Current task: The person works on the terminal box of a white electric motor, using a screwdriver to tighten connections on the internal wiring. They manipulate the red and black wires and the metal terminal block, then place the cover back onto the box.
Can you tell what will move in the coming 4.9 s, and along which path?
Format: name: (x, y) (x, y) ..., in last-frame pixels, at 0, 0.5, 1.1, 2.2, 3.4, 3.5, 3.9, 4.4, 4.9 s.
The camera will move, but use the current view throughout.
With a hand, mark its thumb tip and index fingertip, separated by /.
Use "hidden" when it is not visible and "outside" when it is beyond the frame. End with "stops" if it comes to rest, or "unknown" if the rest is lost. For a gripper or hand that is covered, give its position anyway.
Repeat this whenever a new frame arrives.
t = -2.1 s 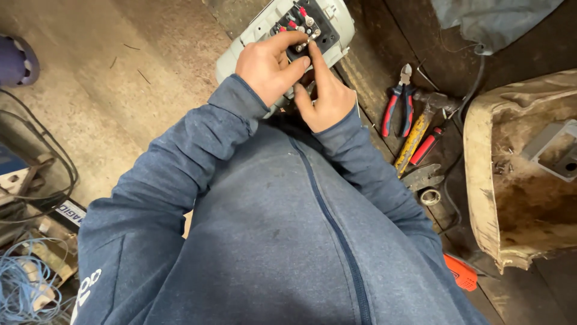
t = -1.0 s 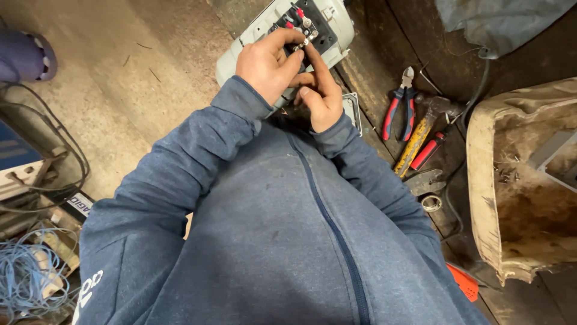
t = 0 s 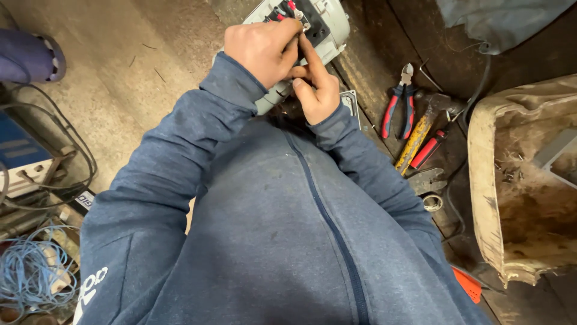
left hand: (293, 38)/(294, 30) (297, 39)/(295, 35) (296, 40)/(293, 32) (323, 109)/(327, 98) (296, 54)/(294, 50) (298, 54)/(295, 49) (298, 51)/(293, 51) (294, 57)/(293, 45) (297, 88)/(296, 52)
right hand: (301, 85)/(307, 36) (304, 82)/(308, 38) (335, 76)/(344, 33) (331, 68)/(329, 42) (323, 66)/(329, 28) (322, 66)/(329, 26) (321, 65)/(330, 20) (319, 50)/(311, 34) (318, 51)/(324, 47)

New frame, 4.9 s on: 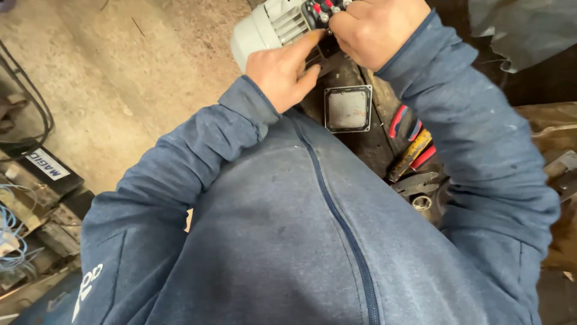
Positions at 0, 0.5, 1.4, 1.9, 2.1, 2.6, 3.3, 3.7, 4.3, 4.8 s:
left hand: (316, 70)/(321, 30) (320, 83)/(322, 36) (320, 83)/(326, 62) (323, 88)/(329, 71) (316, 91)/(323, 75) (304, 89)/(310, 76) (310, 96)/(314, 88) (311, 98)/(317, 90) (304, 112)/(312, 100) (294, 117)/(304, 106)
right hand: (346, 33)/(353, 30) (341, 37)/(362, 32) (337, 33)/(335, 25) (340, 36)/(335, 29) (346, 36)/(342, 29) (351, 27)/(347, 19) (347, 26)/(338, 15) (359, 34)/(358, 28) (353, 54)/(359, 52) (345, 51)/(348, 53)

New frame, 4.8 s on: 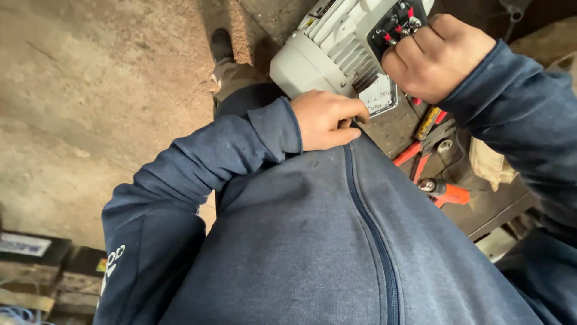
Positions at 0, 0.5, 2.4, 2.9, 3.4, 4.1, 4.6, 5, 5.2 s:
left hand: (355, 134)/(362, 120) (345, 145)/(353, 132) (359, 110)/(365, 103) (379, 83)/(403, 65) (390, 80)/(409, 66) (383, 79)/(410, 48) (379, 80)/(402, 54) (379, 82)/(398, 57) (376, 94)/(387, 81)

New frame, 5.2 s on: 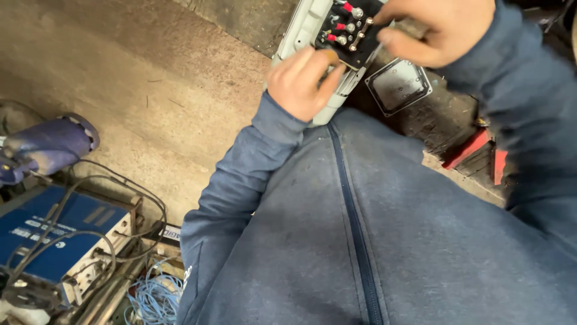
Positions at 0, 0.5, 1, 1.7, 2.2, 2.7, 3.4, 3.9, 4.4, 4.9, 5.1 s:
small metal nut: (352, 48) (351, 47) (350, 48) (349, 48) (350, 45) (348, 48) (346, 47) (347, 49) (348, 53) (346, 57) (345, 59)
left hand: (340, 66)/(336, 51) (350, 112)/(340, 53) (340, 101)/(340, 51) (331, 91)/(339, 50) (333, 90)/(339, 48) (329, 89)/(339, 50) (324, 86)/(337, 49) (324, 88)/(339, 51) (330, 92)/(343, 55) (330, 75)/(330, 54) (334, 69)/(331, 51)
right hand: (384, 48)/(380, 30) (372, 74)/(372, 37) (362, 86)/(364, 34) (377, 67)/(360, 34) (380, 83)/(356, 43) (390, 83)/(353, 47) (386, 83)/(350, 47) (378, 84)/(351, 50) (365, 75)/(351, 57) (352, 80)/(353, 66) (345, 81)/(346, 61)

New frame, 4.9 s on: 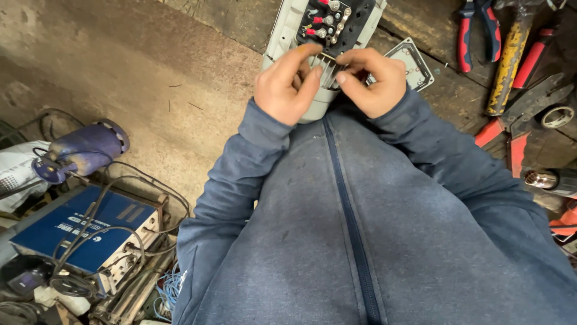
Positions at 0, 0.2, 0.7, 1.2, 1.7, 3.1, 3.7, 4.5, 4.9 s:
small metal nut: (335, 50) (334, 52) (331, 57) (346, 80) (349, 85) (353, 96) (359, 96) hidden hidden
left hand: (318, 69)/(317, 47) (322, 62)/(318, 45) (325, 61)/(323, 53) (340, 82)/(337, 71) (341, 95)/(345, 83) (347, 100)/(344, 102) (350, 96)/(350, 94) (359, 94)/(345, 92) (355, 93)/(346, 89)
right hand: (342, 74)/(343, 59) (335, 75)/(334, 54) (343, 78)/(339, 56) (353, 81)/(357, 75) (350, 85)/(359, 79) (355, 101)/(362, 92) (360, 100)/(368, 91) (406, 69)/(411, 65) (422, 51)/(425, 47)

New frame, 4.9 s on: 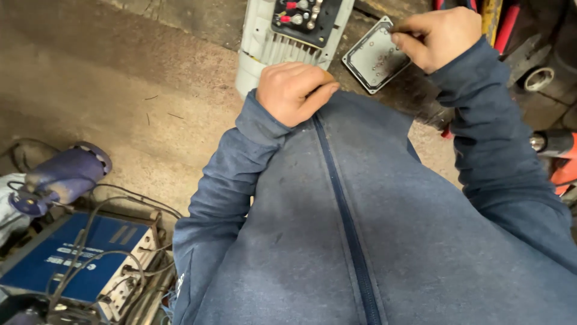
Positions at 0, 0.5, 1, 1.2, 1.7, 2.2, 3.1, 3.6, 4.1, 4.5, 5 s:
small metal nut: (392, 32) (357, 24) (322, 15) (323, 14) (320, 29) (317, 36) (314, 31) (312, 29) (309, 31) (309, 33) (305, 37)
left hand: (336, 87)/(328, 84) (332, 78)/(327, 75) (331, 83)/(324, 79) (330, 83)/(323, 81) (308, 49)/(310, 19) (311, 56)/(311, 29) (308, 50)/(308, 19) (306, 50)/(305, 19) (303, 51)/(303, 22) (303, 51)/(305, 25) (303, 54)/(303, 27)
right hand: (399, 36)/(402, 32) (350, 11)/(348, 3) (335, 15)/(332, 8) (337, 19)/(343, 12) (348, 40)/(348, 24) (342, 43)/(338, 25) (342, 72)/(315, 29) (350, 65)/(317, 26) (354, 58)/(313, 29) (355, 64)/(312, 37) (350, 66)/(305, 39)

